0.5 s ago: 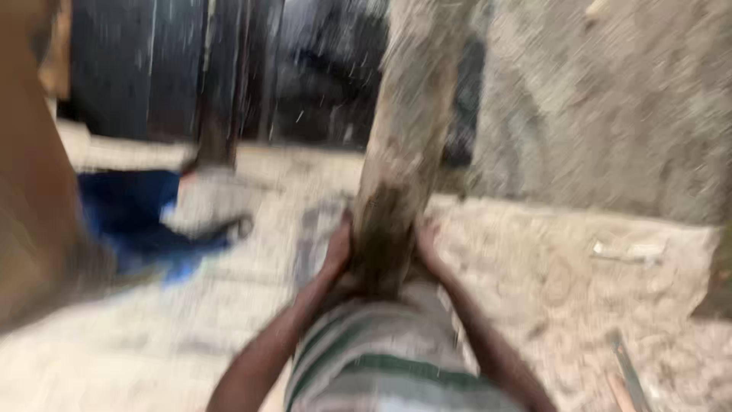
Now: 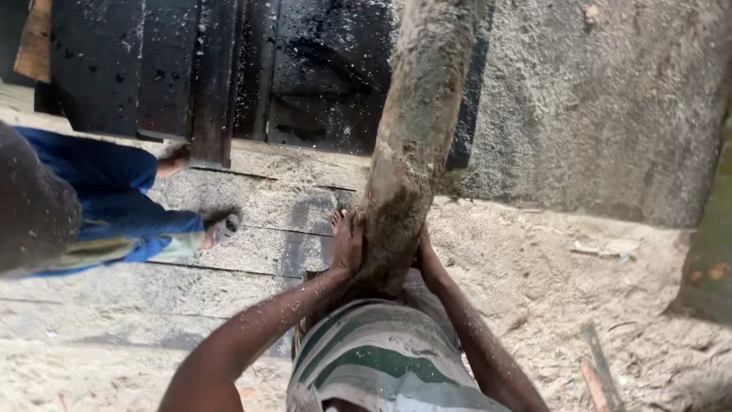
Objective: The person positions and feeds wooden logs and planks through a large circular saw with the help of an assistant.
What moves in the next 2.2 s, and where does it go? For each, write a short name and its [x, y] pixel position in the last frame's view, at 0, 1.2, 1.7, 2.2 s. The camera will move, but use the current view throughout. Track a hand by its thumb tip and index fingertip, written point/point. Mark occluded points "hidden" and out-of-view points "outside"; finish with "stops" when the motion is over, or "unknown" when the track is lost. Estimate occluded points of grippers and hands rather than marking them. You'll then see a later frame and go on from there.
long wooden log: [419, 137] [423, 114] [441, 101] [373, 164]
left hand: [361, 217]/[357, 213] [381, 222]/[368, 225] [385, 214]/[403, 217] [322, 248]/[348, 253]
right hand: [427, 228]/[407, 226] [429, 214]/[408, 224] [425, 208]/[407, 218] [374, 242]/[355, 247]

